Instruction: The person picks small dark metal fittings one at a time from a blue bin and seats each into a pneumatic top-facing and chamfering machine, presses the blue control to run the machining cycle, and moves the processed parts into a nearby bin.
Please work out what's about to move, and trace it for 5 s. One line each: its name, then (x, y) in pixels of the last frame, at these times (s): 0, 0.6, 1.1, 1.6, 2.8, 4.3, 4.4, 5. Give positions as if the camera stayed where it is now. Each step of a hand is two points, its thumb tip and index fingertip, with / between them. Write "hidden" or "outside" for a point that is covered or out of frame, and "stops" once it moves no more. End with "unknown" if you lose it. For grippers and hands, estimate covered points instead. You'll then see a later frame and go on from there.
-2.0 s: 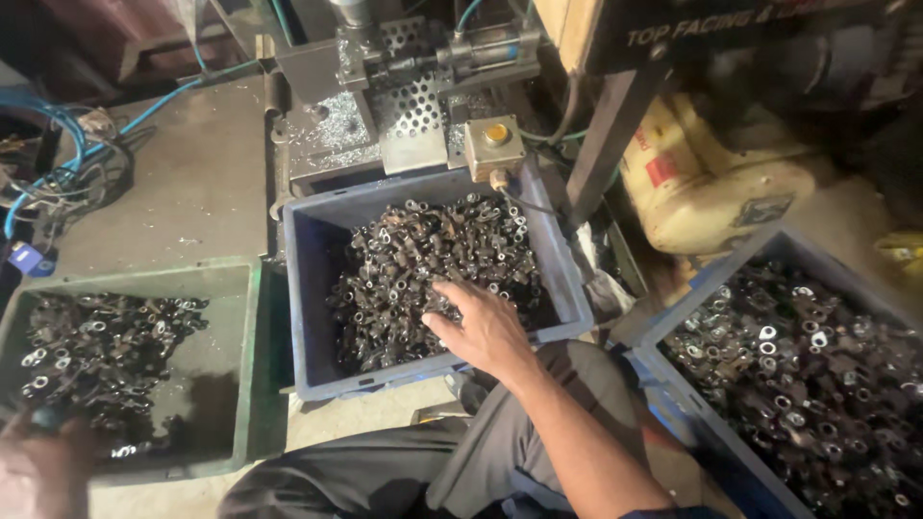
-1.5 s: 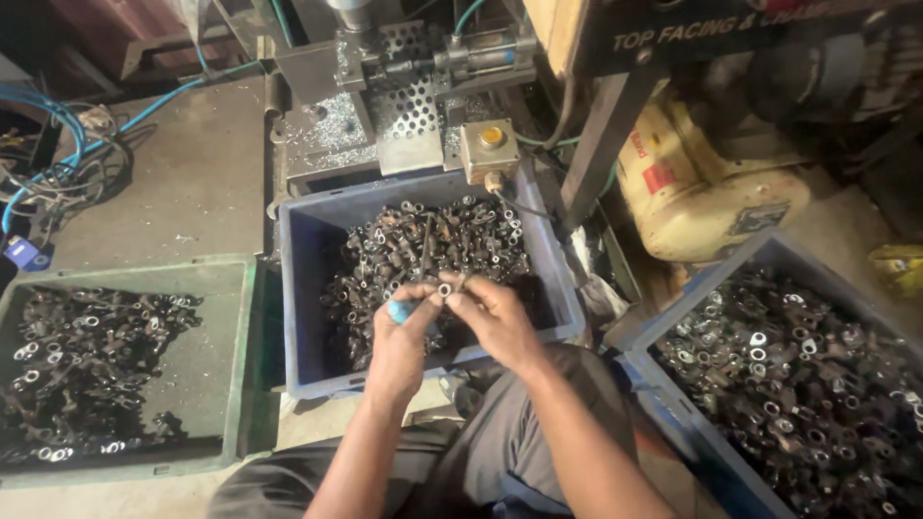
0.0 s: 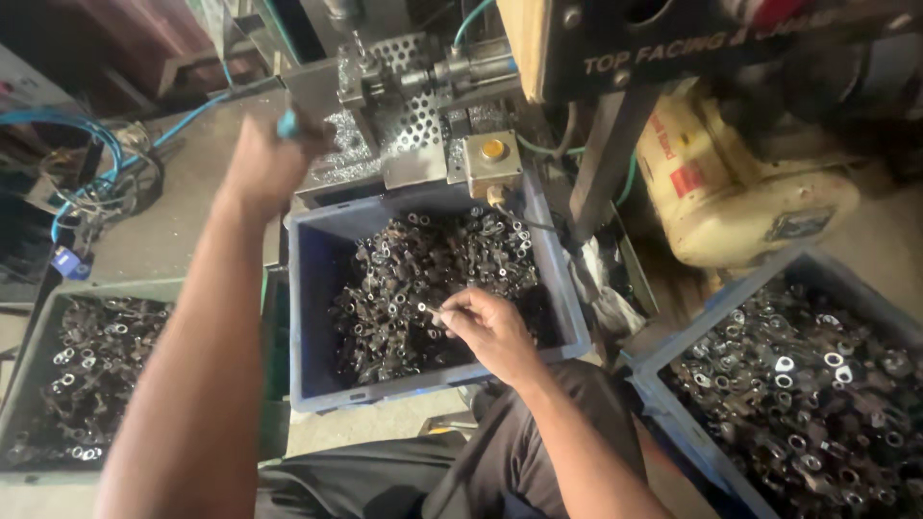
blue-handled metal file: (290, 124) (339, 266) (346, 263) (347, 261) hidden hidden (131, 395) (367, 322)
small dark metal fitting: (433, 311) (450, 277) (428, 100) (416, 96) hidden hidden hidden hidden
left hand: (321, 142)/(324, 130) (348, 260)/(346, 246) (354, 259)/(351, 245) (355, 259)/(352, 241) (125, 399)/(116, 394) (143, 408)/(136, 413) (158, 400)/(149, 394) (390, 322)/(386, 307)
right hand: (446, 316)/(441, 312) (463, 275)/(456, 264) (433, 90)/(439, 90) (421, 113)/(432, 89) (397, 338)/(404, 301) (401, 338)/(408, 303) (401, 338)/(408, 303) (410, 335)/(407, 306)

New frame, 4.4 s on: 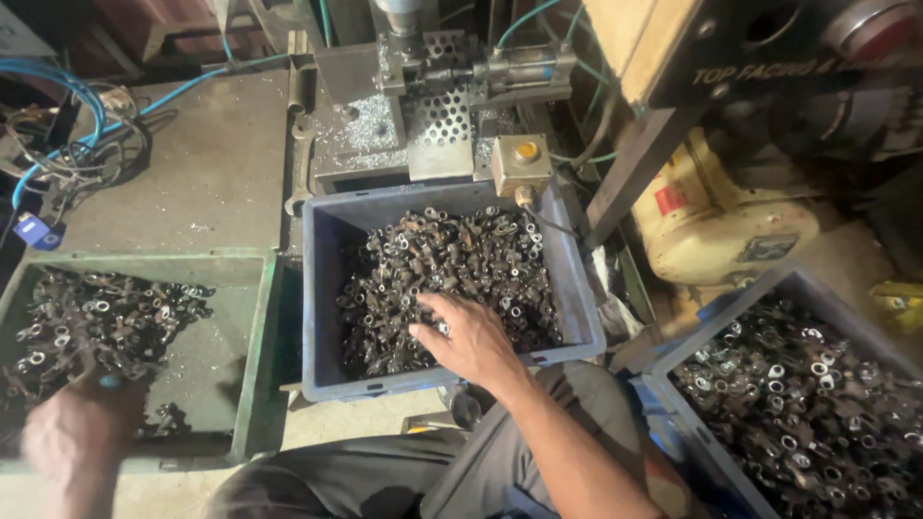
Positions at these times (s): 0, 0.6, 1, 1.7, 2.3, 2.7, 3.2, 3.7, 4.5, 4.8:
blue-handled metal file: (105, 378) (381, 312) (395, 272) (387, 89) (320, 171) (368, 107) (335, 135) (345, 262) (358, 260) (358, 260)
small dark metal fitting: hidden (417, 312) (439, 298) (464, 293) (457, 289) (457, 290) (439, 297) (463, 273) (460, 114) (446, 120)
left hand: (136, 384)/(124, 378) (404, 314)/(400, 298) (411, 279)/(409, 257) (353, 93)/(361, 92) (347, 177)/(351, 163) (360, 118)/(364, 103) (361, 150)/(363, 137) (353, 256)/(350, 240) (361, 257)/(361, 238) (361, 258)/(362, 237)
right hand: (414, 330)/(420, 296) (421, 329)/(418, 299) (435, 313)/(429, 290) (446, 311)/(451, 291) (456, 304)/(451, 281) (450, 310)/(455, 283) (448, 306)/(447, 299) (475, 274)/(467, 265) (467, 103)/(466, 101) (455, 114)/(455, 113)

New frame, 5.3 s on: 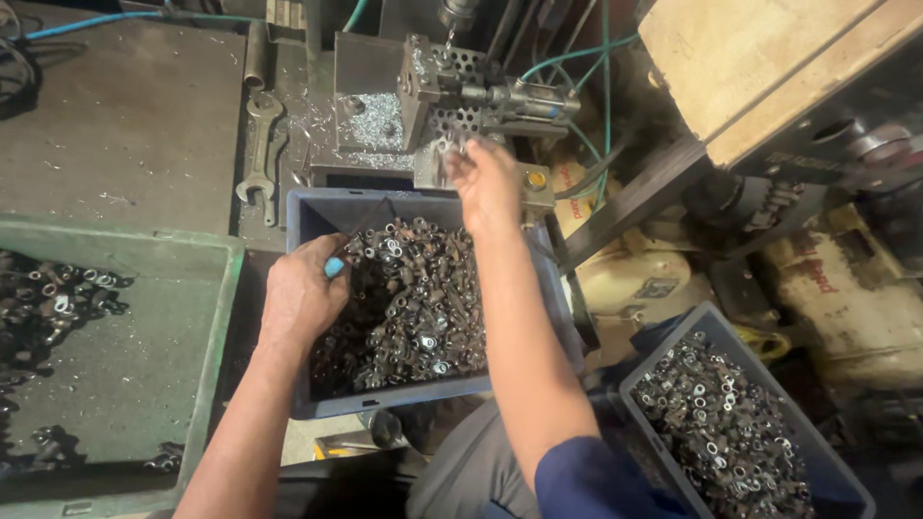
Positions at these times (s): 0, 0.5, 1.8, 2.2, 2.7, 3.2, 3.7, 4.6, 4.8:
blue-handled metal file: (340, 259) (342, 258) (149, 285) (108, 294) (56, 307) (4, 320) (353, 269) (373, 157) (397, 108)
small dark metal fitting: (454, 147) (452, 107) hidden hidden hidden hidden hidden hidden hidden
left hand: (342, 260)/(342, 239) (341, 261)/(343, 239) (154, 295)/(151, 259) (164, 266)/(149, 236) (139, 287)/(122, 273) (69, 305)/(51, 308) (403, 289)/(396, 287) (383, 155)/(388, 140) (379, 114)/(391, 99)
right hand: (469, 144)/(469, 138) (458, 91)/(458, 91) (422, 340)/(440, 303) (418, 345)/(438, 312) (420, 344)/(437, 314) (415, 345)/(430, 314) (430, 330)/(424, 325) (427, 330)/(426, 303) (427, 333)/(429, 312)

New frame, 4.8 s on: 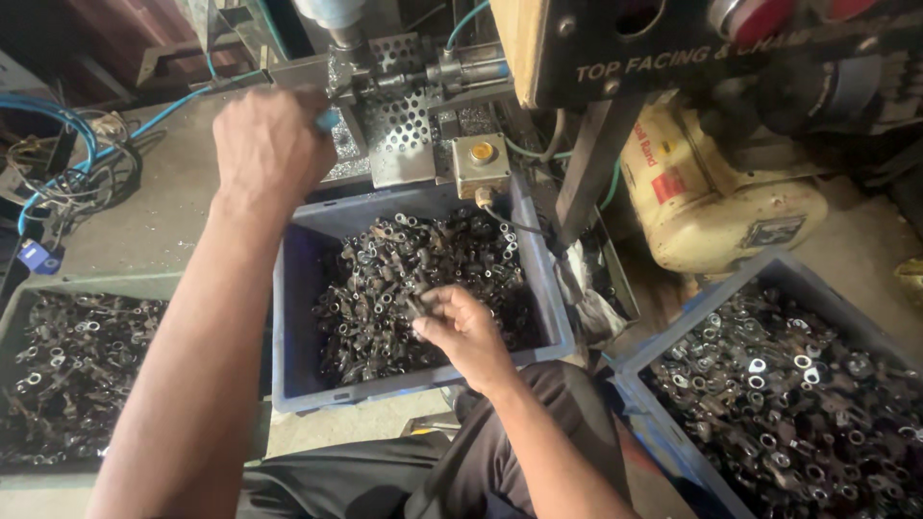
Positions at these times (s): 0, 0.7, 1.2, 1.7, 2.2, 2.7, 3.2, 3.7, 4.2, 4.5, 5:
blue-handled metal file: (329, 118) (280, 99) (323, 273) (334, 273) (334, 272) (331, 271) (311, 261) (293, 265) (293, 265) (302, 267) (214, 300)
small dark metal fitting: (420, 304) (418, 319) (430, 287) (419, 100) (411, 100) hidden hidden hidden hidden hidden hidden
left hand: (311, 130)/(322, 112) (316, 126)/(320, 111) (331, 269)/(328, 254) (337, 271)/(337, 251) (334, 273)/(336, 251) (334, 272)/(333, 253) (321, 258)/(312, 243) (307, 256)/(295, 240) (308, 259)/(298, 243) (321, 254)/(306, 238) (224, 296)/(216, 280)
right hand: (418, 325)/(419, 305) (418, 326)/(413, 317) (447, 289)/(438, 278) (421, 91)/(424, 91) (419, 94)/(425, 87) (486, 165)/(506, 144) (392, 245)/(438, 201) (332, 309)/(349, 263) (380, 363)/(369, 318) (464, 365)/(470, 340) (445, 329)/(459, 305)

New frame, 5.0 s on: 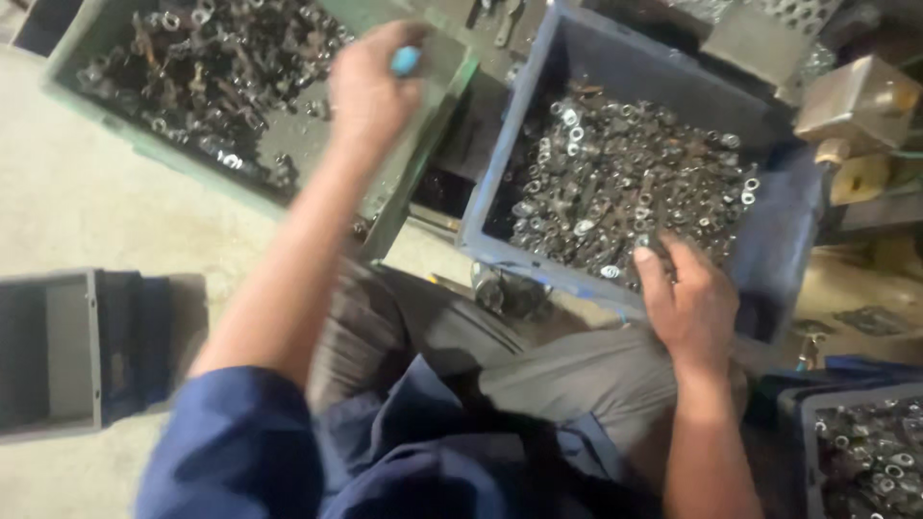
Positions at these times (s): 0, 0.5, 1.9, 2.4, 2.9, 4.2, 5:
blue-handled metal file: (407, 59) (299, 44) (685, 1) outside (540, 120) (555, 120) (435, 66)
left hand: (419, 62)/(423, 36) (315, 93)/(303, 110) (678, 9)/outside outside (550, 124)/(562, 103) (564, 122)/(564, 104) (443, 75)/(456, 33)
right hand: (643, 253)/(661, 235) (621, 253)/(648, 232) (656, 238)/(660, 209) (648, 245)/(655, 220) (685, 218)/(678, 205) (825, 107)/(855, 105) (659, 236)/(692, 214)

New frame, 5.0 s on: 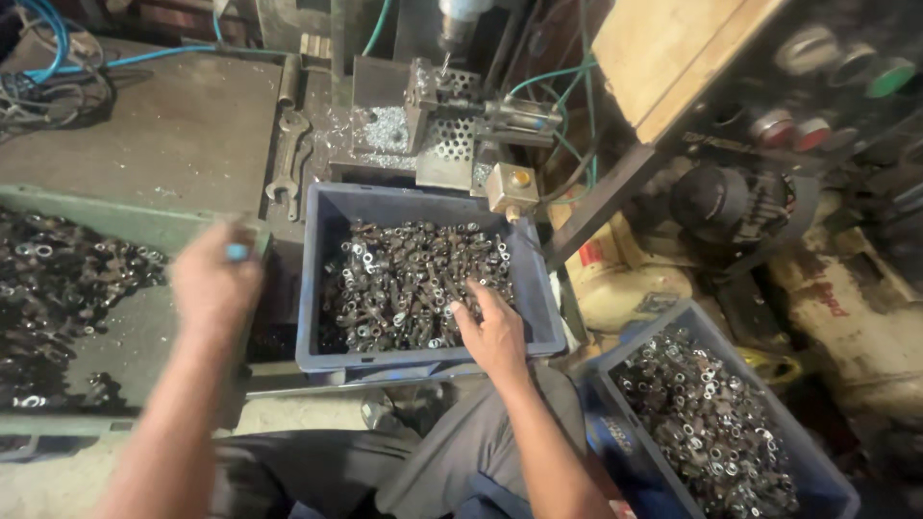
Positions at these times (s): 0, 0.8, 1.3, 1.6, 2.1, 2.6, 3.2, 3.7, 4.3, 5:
blue-handled metal file: (236, 249) (97, 289) (14, 312) (18, 314) outside (437, 275) (432, 277) (384, 147) (427, 115) (351, 309)
small dark metal fitting: hidden hidden hidden hidden hidden (474, 290) (457, 294) (463, 292) (452, 294) (448, 198)
left hand: (246, 254)/(246, 222) (81, 379)/(72, 367) (71, 384)/(57, 383) (65, 379)/(45, 383) (42, 350)/(20, 368) (464, 300)/(463, 290) (451, 265)/(451, 232) (386, 147)/(388, 142) (406, 106)/(401, 111) (358, 306)/(359, 291)
right hand: (457, 303)/(471, 280) (454, 311)/(468, 284) (449, 313)/(461, 289) (446, 314)/(457, 288) (444, 312)/(454, 285) (473, 298)/(465, 283) (445, 305)/(444, 289) (468, 296)/(461, 274) (445, 305)/(446, 290) (459, 197)/(456, 193)

